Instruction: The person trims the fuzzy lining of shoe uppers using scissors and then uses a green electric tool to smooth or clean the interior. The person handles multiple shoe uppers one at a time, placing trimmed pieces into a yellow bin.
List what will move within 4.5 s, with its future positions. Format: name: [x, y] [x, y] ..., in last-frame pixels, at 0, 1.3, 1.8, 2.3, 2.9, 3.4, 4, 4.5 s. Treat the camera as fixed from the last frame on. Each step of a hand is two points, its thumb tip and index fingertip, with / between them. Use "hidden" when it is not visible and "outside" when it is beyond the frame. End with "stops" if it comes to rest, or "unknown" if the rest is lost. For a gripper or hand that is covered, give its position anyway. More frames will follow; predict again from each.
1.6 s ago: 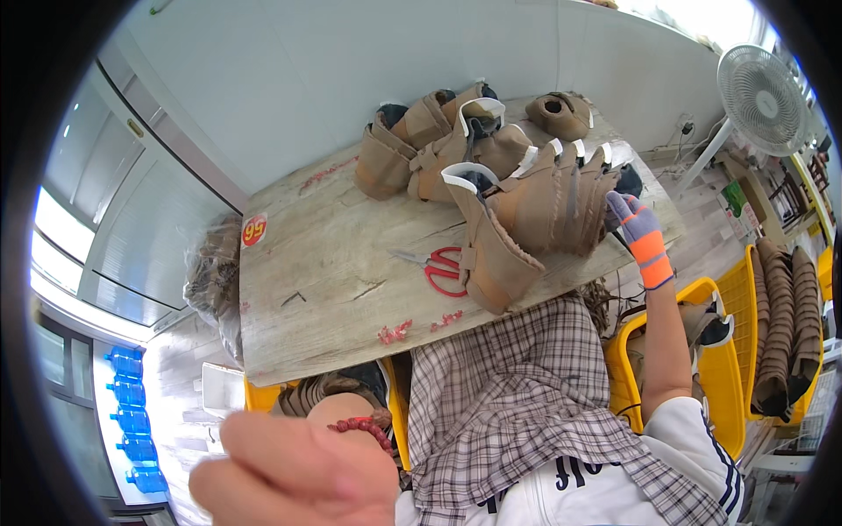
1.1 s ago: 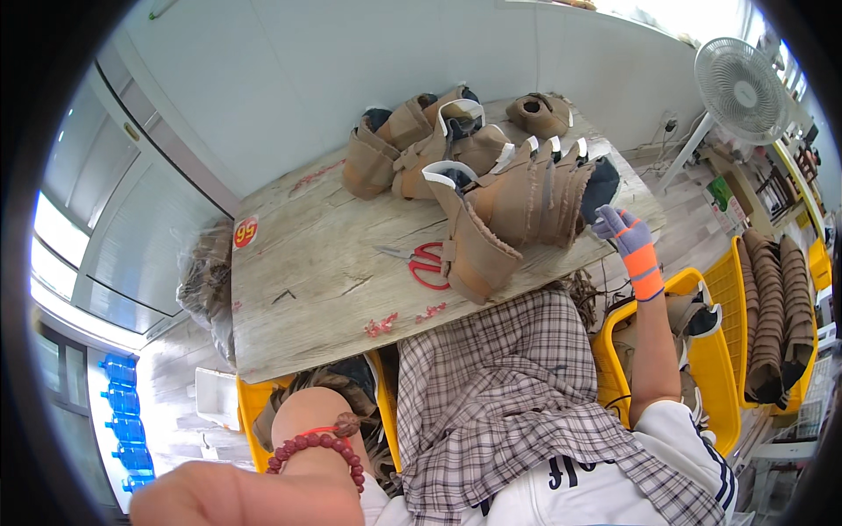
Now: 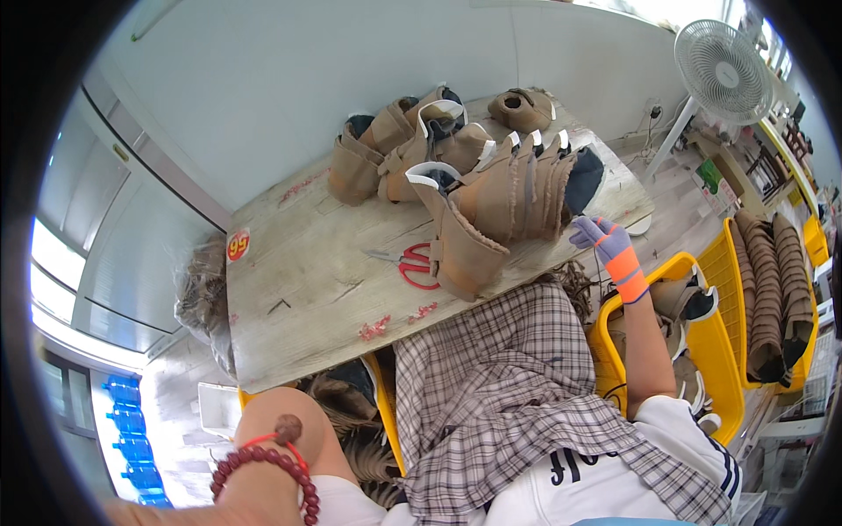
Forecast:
brown shoe upper: [462, 246] [462, 246] [462, 246] [462, 246] [462, 246] [459, 245] [331, 301] [314, 320]
nested stack of brown shoe uppers: [682, 299] [682, 299] [682, 299] [682, 299] [685, 292] [725, 246] [499, 96] [494, 108]

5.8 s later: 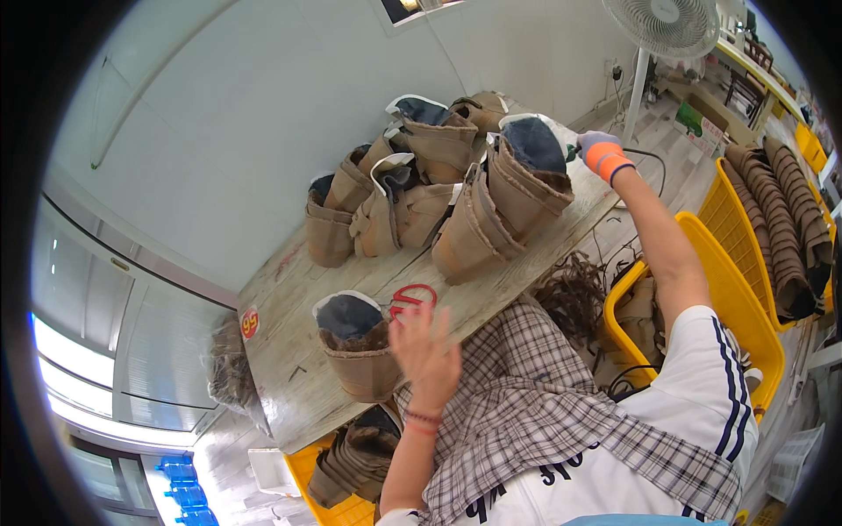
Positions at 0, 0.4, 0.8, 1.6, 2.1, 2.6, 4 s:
green electric cutter: [572, 153] [615, 155] [638, 219] [494, 313] [454, 306] [459, 340] [422, 348]
brown shoe upper: [358, 348] [358, 348] [358, 348] [358, 348] [354, 349] [344, 373] [307, 385]
left hand: [452, 341]/[442, 315] [504, 307]/[500, 288] [588, 271]/[604, 276] [502, 363]/[476, 337] [350, 375]/[344, 360] [309, 393]/[308, 378] [319, 397]/[309, 369]
right hand: [585, 149]/[585, 148] [650, 162]/[655, 166] [695, 232]/[691, 244] [516, 357]/[511, 324] [468, 337]/[471, 303] [477, 363]/[476, 327] [440, 381]/[435, 341]

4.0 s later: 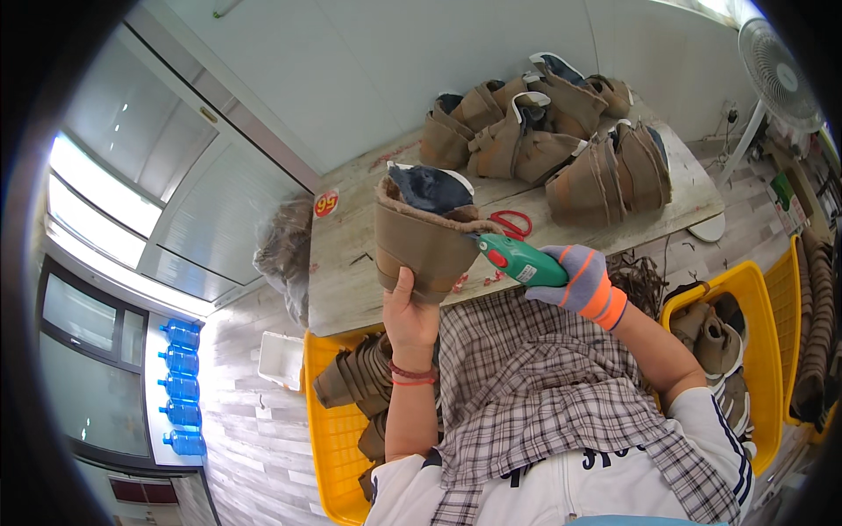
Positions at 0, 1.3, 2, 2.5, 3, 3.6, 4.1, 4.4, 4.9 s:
green electric cutter: [522, 260] [529, 227] [598, 217] [627, 228] [641, 234] [585, 230] [532, 256] [531, 262] [521, 278]
brown shoe upper: [424, 237] [441, 216] [385, 208] [347, 220] stops
brown shoe upper: [500, 142] [500, 142] [500, 142] [500, 142] [499, 147] [416, 181] [393, 237] [395, 242] [412, 249]
left hand: [403, 271]/[402, 242] [482, 280]/[481, 269] [381, 236]/[370, 228] [479, 289]/[469, 271] [492, 192]/[470, 174] [371, 196]/[376, 183] [337, 250]/[349, 235] [342, 256]/[354, 240] [355, 255]/[367, 242]
right hand: [528, 298]/[535, 259] [535, 250]/[540, 249] [599, 232]/[602, 238] [627, 242]/[628, 248] [640, 249]/[639, 253] [584, 259]/[598, 233] [539, 286]/[554, 252] [539, 294]/[552, 255] [533, 308]/[543, 267]

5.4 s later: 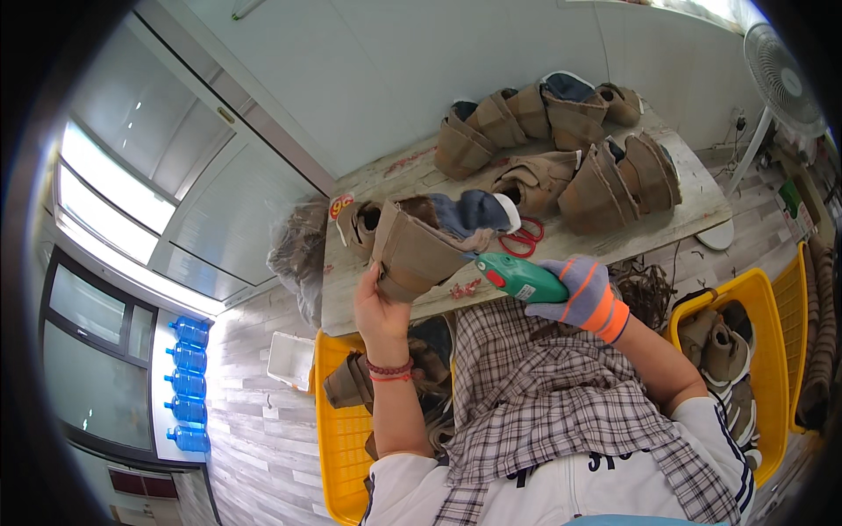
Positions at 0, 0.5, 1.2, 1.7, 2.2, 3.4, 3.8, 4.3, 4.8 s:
green electric cutter: [521, 279] [515, 258] [525, 229] [537, 214] [606, 212] [567, 253] [560, 258] [551, 258] [544, 251]
brown shoe upper: [421, 249] [422, 232] [449, 218] [478, 229] [402, 163] [410, 165] stops
brown shoe upper: [535, 183] [535, 183] [535, 183] [535, 183] [535, 183] [434, 225] [447, 230] [452, 230] [445, 221]
left hand: [374, 267]/[380, 247] [408, 278]/[398, 245] [475, 285]/[474, 282] [486, 304]/[489, 302] [403, 198]/[396, 186] [382, 230]/[398, 218] [397, 235]/[413, 224] [398, 238]/[412, 224] [397, 241]/[407, 217]
right hand: [529, 314]/[536, 269] [525, 294]/[535, 252] [531, 259]/[541, 246] [544, 235]/[548, 239] [608, 231]/[613, 237] [571, 283]/[589, 245] [566, 288]/[582, 249] [556, 290]/[572, 244] [546, 285]/[558, 243]

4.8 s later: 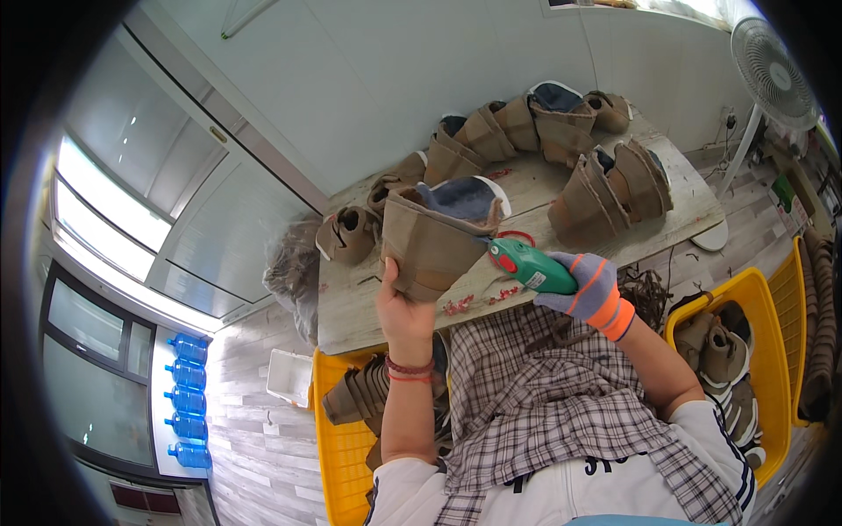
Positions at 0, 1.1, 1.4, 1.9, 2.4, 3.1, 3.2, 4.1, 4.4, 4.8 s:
green electric cutter: [533, 267] [530, 238] [534, 233] [592, 217] [663, 231] [581, 253] [564, 256] [541, 274] [531, 275] [518, 260]
brown shoe upper: [432, 243] [444, 215] [460, 224] [417, 199] [399, 156] stops
brown shoe upper: [580, 209] [580, 209] [580, 209] [580, 209] [585, 203] [445, 194] [416, 212] [431, 249] [435, 250] [423, 238]
left hand: [386, 262]/[396, 238] [478, 278]/[475, 266] [485, 288]/[485, 275] [429, 248]/[416, 232] [562, 231]/[559, 232] [382, 209]/[389, 194] [355, 226]/[364, 213] [382, 248]/[392, 239] [385, 255]/[394, 240] [406, 273]/[394, 245]
right hand: [536, 301]/[546, 259] [535, 270]/[545, 248] [540, 259]/[543, 250] [593, 233]/[597, 237] [660, 245]/[658, 253] [582, 281]/[599, 250] [567, 286]/[584, 245] [549, 306]/[561, 260] [536, 306]/[545, 261] [524, 297]/[534, 255]

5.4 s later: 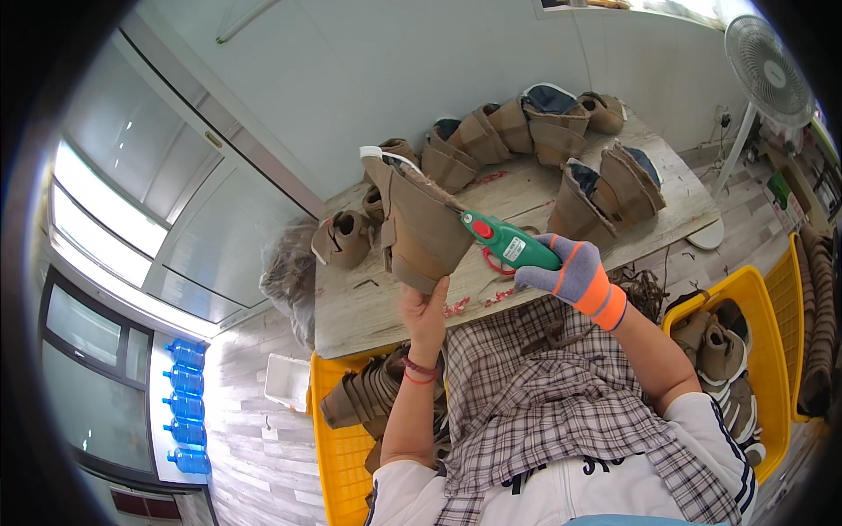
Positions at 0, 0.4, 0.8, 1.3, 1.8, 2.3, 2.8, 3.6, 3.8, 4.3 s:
green electric cutter: [512, 245] [519, 231] [530, 219] [607, 214] [659, 225] [608, 244] [574, 263] [561, 244] [555, 238] [555, 232]
brown shoe upper: [421, 224] [438, 220] [466, 228] [398, 225] stops
brown shoe upper: [579, 209] [579, 209] [579, 209] [579, 209] [602, 199] [500, 191] [469, 222] [504, 202] [501, 200] [518, 191]
left hand: [443, 282]/[438, 267] [464, 300]/[467, 285] [480, 314]/[488, 302] [406, 278]/[404, 269] [566, 249]/[566, 250] [434, 187]/[446, 180] [410, 215]/[420, 209] [454, 232]/[451, 204] [460, 237]/[454, 209] [484, 255]/[480, 238]
right hand: [517, 279]/[529, 246] [524, 257]/[530, 246] [535, 238]/[539, 245] [609, 231]/[611, 235] [657, 238]/[657, 248] [605, 270]/[624, 242] [578, 293]/[596, 252] [561, 277]/[575, 246] [558, 271]/[569, 246] [558, 262]/[567, 246]

